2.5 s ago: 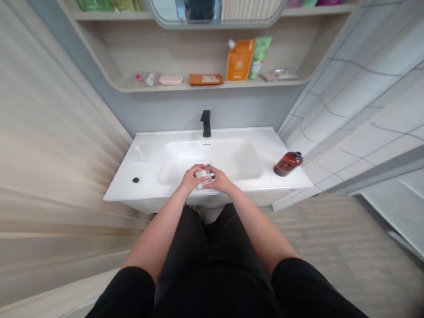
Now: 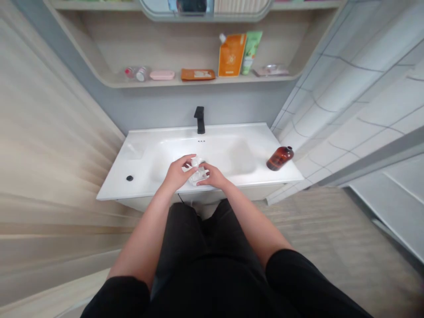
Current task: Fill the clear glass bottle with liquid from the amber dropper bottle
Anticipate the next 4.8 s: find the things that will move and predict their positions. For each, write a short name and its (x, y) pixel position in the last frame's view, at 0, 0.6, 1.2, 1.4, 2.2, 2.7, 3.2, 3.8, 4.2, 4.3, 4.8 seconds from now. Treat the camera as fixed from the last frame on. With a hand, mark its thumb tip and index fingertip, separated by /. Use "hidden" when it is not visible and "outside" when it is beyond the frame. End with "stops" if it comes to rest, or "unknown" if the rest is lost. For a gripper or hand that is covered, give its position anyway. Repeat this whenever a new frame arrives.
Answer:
clear glass bottle: (198, 177) (199, 175) (199, 175) (199, 175) (198, 176) (198, 176) (203, 169) (198, 167) (196, 165) (196, 165) (191, 162)
white pump cap: (195, 163) (184, 161) (183, 165) (179, 165) (118, 182) stops
amber bottle: (280, 158) (280, 158) (280, 158) (280, 158) (280, 158) (280, 158) (280, 158) (280, 158) (280, 158) (280, 158) (235, 159)
left hand: (197, 168)/(197, 158) (188, 165)/(184, 158) (188, 169)/(184, 161) (184, 169)/(180, 163) (119, 182)/(115, 185) (126, 180)/(115, 173) (205, 179)/(200, 164) (202, 175)/(195, 163) (201, 174)/(193, 162) (201, 173)/(193, 162) (199, 170)/(191, 159)
right hand: (196, 185)/(196, 168) (196, 185)/(196, 168) (196, 185)/(196, 168) (196, 185)/(196, 168) (196, 185)/(197, 168) (196, 185)/(197, 169) (197, 177)/(203, 163) (270, 166)/(286, 163) (270, 163)/(295, 154) (268, 161)/(291, 152) (228, 164)/(236, 153)

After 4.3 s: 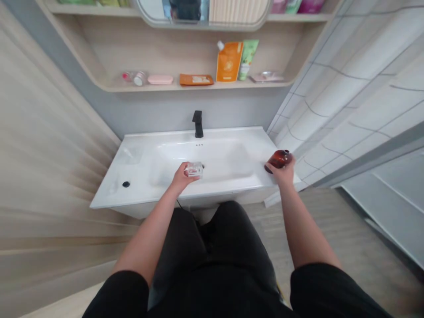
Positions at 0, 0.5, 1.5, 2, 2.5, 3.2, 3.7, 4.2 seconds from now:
clear glass bottle: (195, 170) (190, 166) (185, 164) stops
amber bottle: (278, 161) (234, 162) (202, 168) stops
left hand: (200, 178)/(192, 166) (198, 175)/(189, 163) (188, 172)/(181, 159) stops
right hand: (266, 165)/(288, 155) (227, 168)/(235, 157) (199, 179)/(200, 163) stops

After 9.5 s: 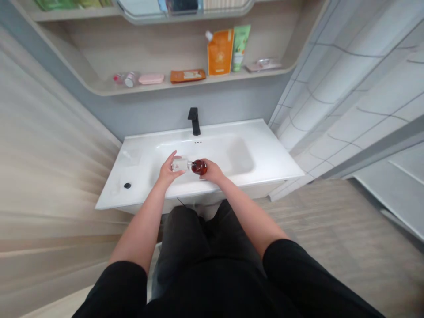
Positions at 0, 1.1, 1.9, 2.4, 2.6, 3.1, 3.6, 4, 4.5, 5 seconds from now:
clear glass bottle: (180, 164) (181, 163) (181, 162) (182, 161) (182, 160) (184, 157) (184, 154) (185, 153) (187, 152) (190, 151)
left hand: (186, 172)/(176, 151) (186, 170)/(178, 148) (186, 168)/(180, 147) (186, 167)/(181, 146) (186, 167)/(182, 144) (186, 164)/(184, 141) (187, 163)/(187, 139) (187, 161)/(189, 138) (188, 160)/(192, 137) (190, 159)/(197, 136)

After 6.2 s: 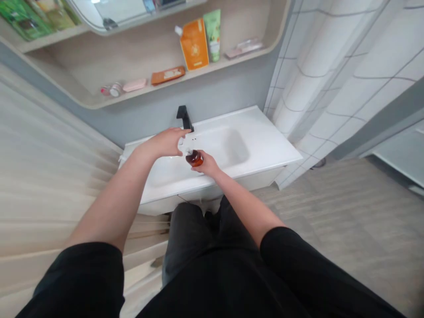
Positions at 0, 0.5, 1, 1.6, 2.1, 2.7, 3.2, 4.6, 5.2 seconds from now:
clear glass bottle: (185, 146) (187, 144) (188, 144) (178, 145) (169, 165) (173, 166) (175, 166) (189, 170) (189, 168)
white pump cap: (121, 192) (121, 192) (121, 192) (121, 192) (121, 192) (121, 192) (121, 192) (115, 193) (131, 177)
amber bottle: (195, 159) (195, 159) (195, 159) (195, 158) (197, 159) (237, 144) (268, 140) stops
left hand: (183, 155)/(192, 132) (183, 153)/(194, 132) (183, 153)/(195, 132) (180, 156)/(183, 132) (174, 170)/(166, 164) (177, 171)/(170, 165) (180, 172)/(173, 165) (117, 190)/(112, 191) (135, 178)/(129, 179)
right hand: (192, 169)/(194, 153) (192, 169)/(194, 152) (191, 169)/(194, 152) (191, 169)/(193, 153) (192, 169)/(195, 152) (226, 152)/(237, 138) (256, 143)/(268, 130) (187, 175)/(189, 165) (187, 176)/(188, 164)

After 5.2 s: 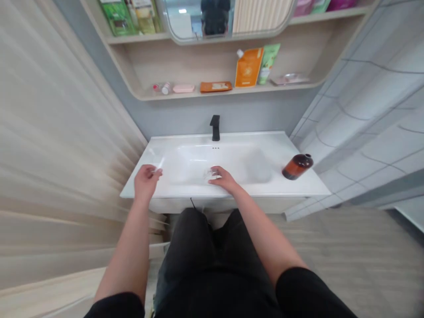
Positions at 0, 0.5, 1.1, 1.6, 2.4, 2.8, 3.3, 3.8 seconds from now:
white pump cap: (156, 170) (201, 167) (208, 170) (208, 170) (209, 170) stops
left hand: (161, 171)/(155, 170) (205, 165)/(201, 168) (213, 172)/(208, 170) (211, 173)/(210, 171) (210, 176)/(212, 170) (212, 176)/(213, 166) (212, 174)/(208, 173) (211, 176)/(210, 176)

